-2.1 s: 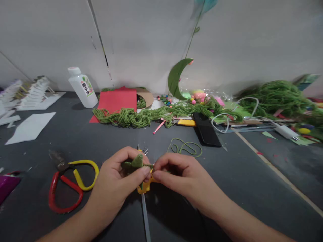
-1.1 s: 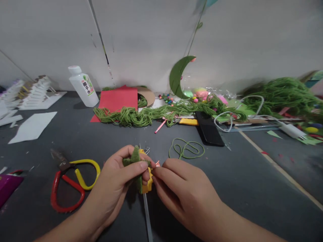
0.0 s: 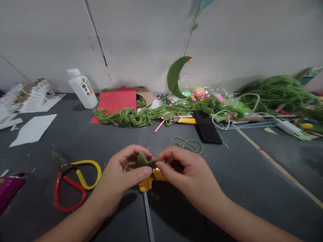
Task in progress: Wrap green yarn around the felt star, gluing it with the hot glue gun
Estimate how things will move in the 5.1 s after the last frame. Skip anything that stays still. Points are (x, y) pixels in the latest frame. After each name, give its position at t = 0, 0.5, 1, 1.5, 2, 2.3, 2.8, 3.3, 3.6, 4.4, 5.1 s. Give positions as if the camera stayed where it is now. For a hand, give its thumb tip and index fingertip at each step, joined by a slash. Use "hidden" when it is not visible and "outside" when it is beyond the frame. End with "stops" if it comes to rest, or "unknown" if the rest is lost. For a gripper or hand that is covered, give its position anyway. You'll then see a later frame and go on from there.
green yarn-wrapped star: (141, 162) (135, 162) (136, 166) (141, 175) (139, 168) (142, 170) (145, 174) (142, 170) (139, 170) (135, 166) (145, 174)
left hand: (153, 168)/(150, 158) (147, 159)/(145, 165) (149, 167)/(147, 174) (153, 165)/(151, 168) (151, 166)/(150, 170) (153, 170)/(151, 172) (156, 179)/(154, 183) (154, 172)/(155, 177) (152, 164)/(149, 169) (149, 161)/(145, 164) (156, 177)/(152, 179)
right hand: (158, 162)/(155, 166) (157, 168)/(154, 172) (157, 173)/(157, 179) (161, 168)/(157, 178) (161, 166)/(155, 165) (165, 173)/(159, 176) (158, 174)/(162, 178) (156, 173)/(163, 180) (150, 172)/(154, 181) (158, 172)/(154, 176) (158, 170)/(159, 176)

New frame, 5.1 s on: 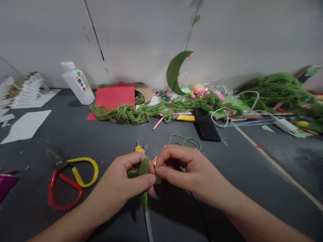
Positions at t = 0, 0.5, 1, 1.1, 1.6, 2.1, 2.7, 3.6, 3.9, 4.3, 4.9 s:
green yarn-wrapped star: (143, 171) (141, 171) (137, 168) (137, 168) (131, 163) (139, 172) (144, 180) (130, 162) (131, 163) (141, 173) (142, 174)
left hand: (155, 175)/(151, 177) (156, 172)/(152, 173) (150, 161)/(147, 165) (151, 161)/(147, 163) (144, 159)/(139, 164) (146, 171)/(147, 178) (150, 174)/(156, 183) (144, 158)/(141, 164) (145, 157)/(140, 164) (149, 171)/(150, 179) (149, 172)/(155, 179)
right hand: (156, 168)/(158, 174) (163, 167)/(165, 173) (156, 161)/(152, 168) (155, 164)/(151, 170) (156, 172)/(152, 176) (158, 174)/(153, 177) (155, 171)/(157, 173) (156, 168)/(152, 176) (154, 173)/(154, 182) (160, 175)/(157, 181) (156, 170)/(157, 173)

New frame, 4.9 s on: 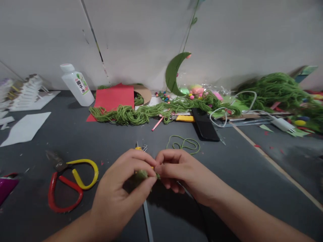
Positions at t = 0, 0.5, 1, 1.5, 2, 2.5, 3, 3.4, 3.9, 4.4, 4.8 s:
green yarn-wrapped star: (142, 175) (133, 165) (132, 166) (136, 166) (142, 176) (135, 167) (131, 170) (130, 172) (130, 162) (138, 172) (139, 166)
green yarn strand: (183, 143) (182, 143) (179, 144) (179, 144) (181, 143) (181, 144) (179, 145) (177, 145) (176, 143) (178, 140) (179, 140)
left hand: (148, 173)/(155, 180) (144, 161)/(142, 167) (144, 161)/(142, 163) (146, 167)/(146, 172) (153, 174)/(155, 182) (147, 165)/(145, 172) (143, 159)/(140, 163) (143, 158)/(142, 162) (141, 160)/(137, 164) (150, 171)/(145, 173) (149, 166)/(148, 171)
right hand: (155, 171)/(156, 174) (153, 170)/(149, 162) (153, 171)/(149, 171) (153, 169)/(150, 168) (156, 173)/(160, 179) (149, 169)/(153, 177) (154, 174)/(148, 169) (150, 175)/(147, 175) (150, 169)/(148, 172) (146, 165)/(152, 169) (148, 164)/(154, 164)

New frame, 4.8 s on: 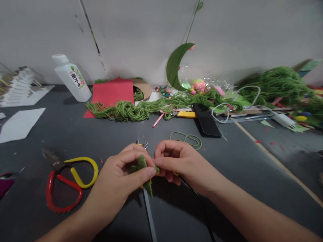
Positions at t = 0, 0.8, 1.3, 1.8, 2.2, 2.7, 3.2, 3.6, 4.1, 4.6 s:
green yarn-wrapped star: (142, 165) (134, 160) (142, 171) (148, 168) (143, 164) (134, 157) (144, 170) (140, 164) (137, 160) (137, 162)
left hand: (153, 166)/(152, 171) (146, 159)/(145, 163) (150, 168)/(153, 176) (159, 175)/(157, 179) (156, 169)/(151, 173) (145, 160)/(141, 162) (149, 173)/(144, 180) (151, 165)/(145, 172) (150, 158)/(146, 157) (145, 161)/(142, 168)
right hand: (151, 163)/(158, 163) (157, 168)/(153, 170) (158, 168)/(159, 173) (161, 166)/(165, 170) (156, 168)/(160, 173) (154, 171)/(153, 174) (158, 168)/(158, 174) (155, 167)/(156, 172) (154, 167)/(155, 174) (153, 161)/(153, 162)

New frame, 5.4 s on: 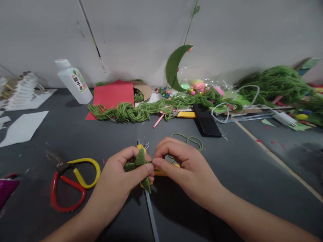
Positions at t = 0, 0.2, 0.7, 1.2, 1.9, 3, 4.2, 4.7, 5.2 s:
green yarn-wrapped star: (140, 162) (134, 158) (129, 160) (133, 156) (146, 165) (140, 164) (138, 159) (143, 159) (136, 155)
green yarn strand: (188, 139) (187, 142) (184, 144) (185, 144) (189, 144) (186, 146) (180, 160) (194, 146) (186, 147)
left hand: (152, 163)/(149, 166) (148, 155)/(146, 158) (144, 152)/(141, 150) (144, 156)/(141, 159) (154, 168)/(155, 175) (146, 169)/(145, 174) (149, 161)/(145, 164) (153, 162)/(149, 159) (148, 156)/(141, 154)
right hand: (154, 158)/(158, 167) (153, 151)/(150, 150) (150, 163)/(148, 167) (153, 168)/(151, 172) (158, 161)/(161, 165) (155, 164)/(152, 170) (158, 160)/(156, 163) (155, 157)/(161, 161) (152, 160)/(153, 165)

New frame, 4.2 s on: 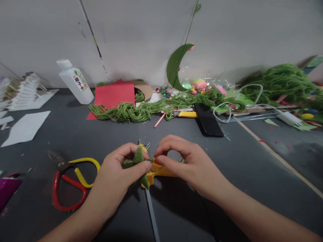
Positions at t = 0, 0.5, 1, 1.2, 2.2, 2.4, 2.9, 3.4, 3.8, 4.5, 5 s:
green yarn-wrapped star: (139, 159) (144, 159) (137, 155) (137, 156) (136, 153) (140, 161) (145, 167) (136, 154) (141, 164) (144, 161) (140, 159)
green yarn strand: (181, 160) (195, 146) (188, 147) (186, 147) (183, 153) (177, 147) (163, 171) (183, 151) (176, 147) (172, 145) (172, 146)
left hand: (150, 161)/(145, 164) (153, 162)/(150, 159) (149, 156)/(142, 154) (148, 157)/(142, 155) (145, 158)/(138, 158) (144, 164)/(142, 164) (149, 170)/(145, 169) (145, 157)/(137, 156) (146, 167)/(147, 168) (152, 165)/(144, 163) (147, 160)/(140, 160)
right hand: (158, 160)/(157, 163) (156, 157)/(162, 161) (153, 160)/(153, 165) (155, 162)/(152, 168) (153, 174)/(148, 175) (155, 166)/(150, 170) (155, 161)/(156, 163) (155, 167)/(151, 170) (155, 168)/(153, 174) (153, 163)/(158, 169) (152, 159)/(155, 175)

